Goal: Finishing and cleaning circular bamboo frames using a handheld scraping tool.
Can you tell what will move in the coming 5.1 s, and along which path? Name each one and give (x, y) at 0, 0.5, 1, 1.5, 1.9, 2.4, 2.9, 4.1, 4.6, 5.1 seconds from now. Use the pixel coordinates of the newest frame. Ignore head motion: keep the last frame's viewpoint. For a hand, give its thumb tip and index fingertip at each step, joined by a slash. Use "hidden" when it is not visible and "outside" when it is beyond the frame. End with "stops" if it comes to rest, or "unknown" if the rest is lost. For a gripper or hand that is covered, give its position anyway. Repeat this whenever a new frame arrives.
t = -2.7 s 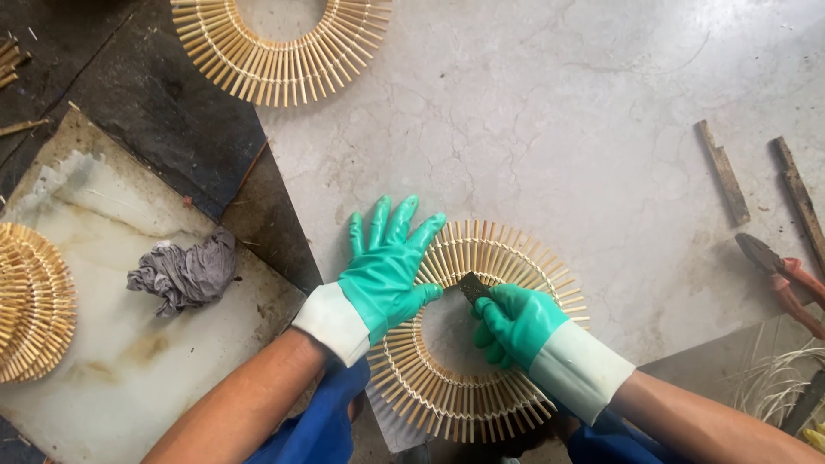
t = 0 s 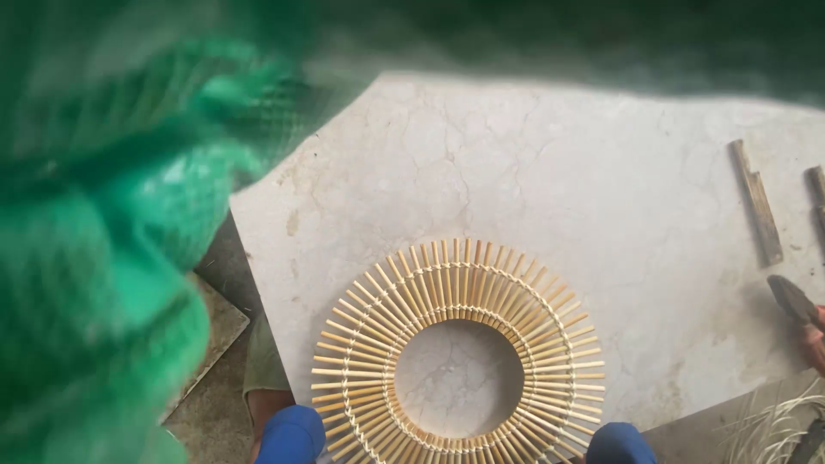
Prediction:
circular bamboo stick frame: (459, 371) (459, 371) (459, 371) (453, 368) (454, 361) (453, 361) stops
dark flat scraping tool: hidden hidden hidden (476, 337) (470, 332) (472, 329) (462, 334) stops
left hand: (348, 422)/(345, 411) (337, 376)/(332, 353) (325, 362)/(307, 308) (435, 340)/(432, 225) (435, 344)/(423, 227) (435, 345)/(422, 225) (430, 358)/(397, 230) (426, 355)/(401, 231) (428, 354)/(416, 233) (428, 357)/(413, 235)

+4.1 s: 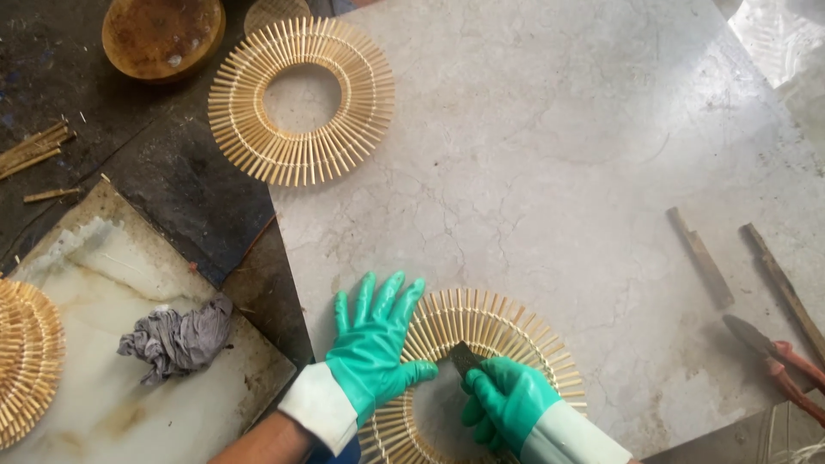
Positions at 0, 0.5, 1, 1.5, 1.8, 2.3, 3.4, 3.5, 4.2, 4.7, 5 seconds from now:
left hand: (434, 373)/(414, 279) (436, 372)/(425, 280) (436, 375)/(423, 281) (434, 375)/(429, 283) (433, 376)/(430, 285) (434, 369)/(412, 276) (434, 377)/(411, 281) (434, 377)/(410, 282) (433, 376)/(414, 286) (432, 374)/(412, 284) (409, 310)/(417, 295)

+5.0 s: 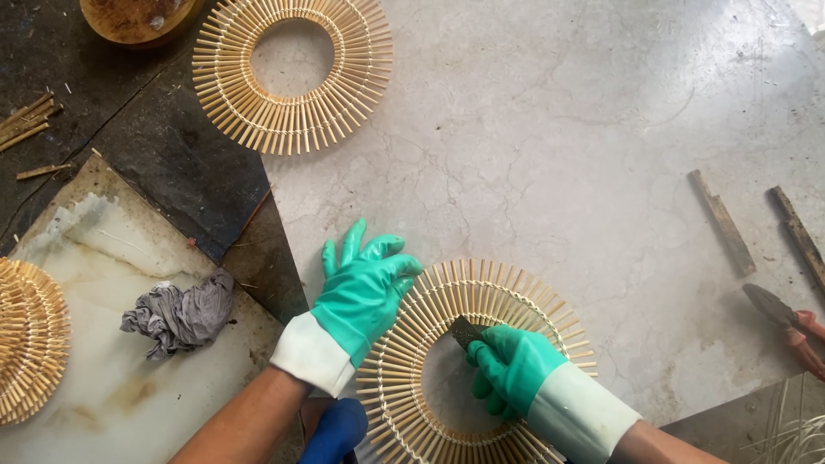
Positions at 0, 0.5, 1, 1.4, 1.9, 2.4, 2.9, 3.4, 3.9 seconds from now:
left hand: (410, 286)/(418, 270) (440, 344)/(420, 256) (439, 343)/(421, 254) (434, 350)/(410, 255) (435, 351)/(412, 261) (435, 350)/(417, 259) (434, 351)/(414, 262) (434, 346)/(414, 259) (436, 343)/(420, 255)
right hand: (473, 346)/(472, 364) (479, 343)/(476, 361) (480, 341)/(478, 361) (477, 335)/(480, 349) (474, 345)/(475, 364) (476, 342)/(476, 362) (480, 341)/(480, 361) (477, 341)/(476, 353) (480, 338)/(480, 354)

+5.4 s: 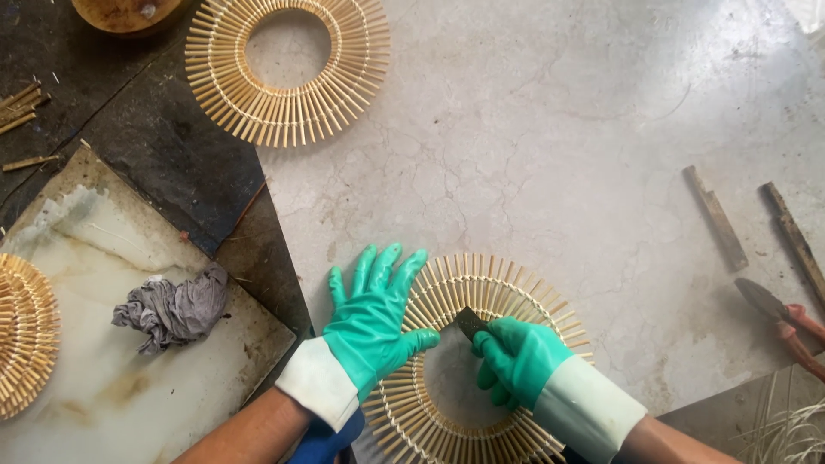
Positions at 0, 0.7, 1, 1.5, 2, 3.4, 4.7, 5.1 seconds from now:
left hand: (435, 344)/(418, 253) (432, 346)/(416, 254) (434, 346)/(415, 252) (432, 351)/(408, 251) (431, 350)/(416, 256) (428, 350)/(424, 252) (411, 289)/(412, 277) (439, 341)/(414, 261)

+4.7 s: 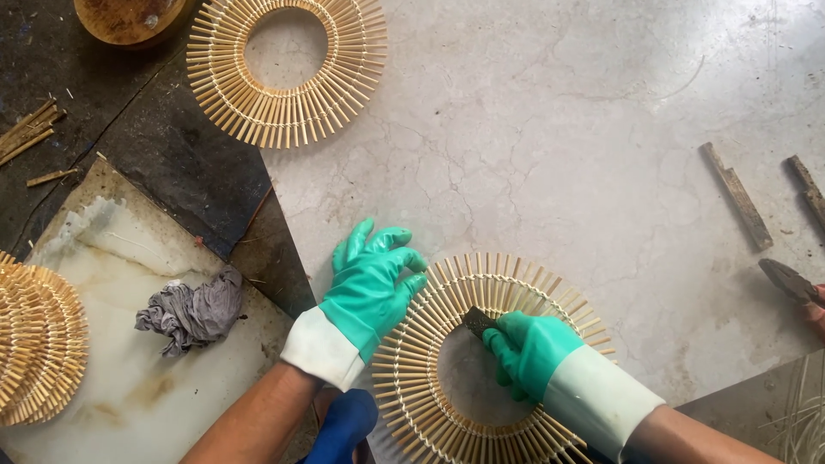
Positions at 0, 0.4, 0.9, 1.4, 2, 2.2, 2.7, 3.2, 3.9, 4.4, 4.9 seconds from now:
dark flat scraping tool: (480, 322) (477, 322) (448, 367) (480, 322) (474, 323) (483, 319) (478, 321) (486, 321) (492, 320) (483, 322) (483, 322)
left hand: (418, 283)/(419, 271) (449, 334)/(420, 256) (452, 335)/(421, 256) (452, 337)/(419, 253) (450, 336)/(423, 254) (451, 337)/(424, 258) (451, 336)/(426, 258) (451, 336)/(424, 257) (451, 334)/(422, 255) (448, 343)/(409, 249) (453, 337)/(434, 253)
right hand: (491, 338)/(487, 346) (489, 337)/(491, 348) (472, 387)/(475, 381) (490, 342)/(494, 349) (486, 337)/(482, 354) (490, 337)/(490, 350) (489, 334)/(487, 355) (498, 336)/(493, 351) (499, 331)/(496, 349) (494, 340)/(496, 350) (491, 342)/(489, 347)

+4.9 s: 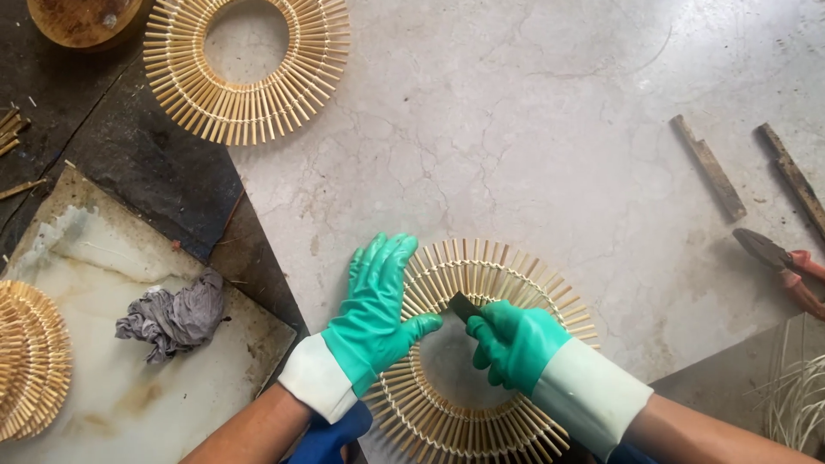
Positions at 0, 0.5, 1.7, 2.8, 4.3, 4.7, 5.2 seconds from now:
left hand: (434, 325)/(409, 241) (433, 322)/(413, 244) (429, 328)/(394, 245) (437, 310)/(432, 239) (428, 321)/(401, 237) (429, 321)/(407, 241) (429, 322)/(417, 243)
right hand: (472, 328)/(472, 332) (471, 318)/(471, 342) (478, 319)/(478, 335) (471, 332)/(475, 350) (475, 320)/(474, 339) stops

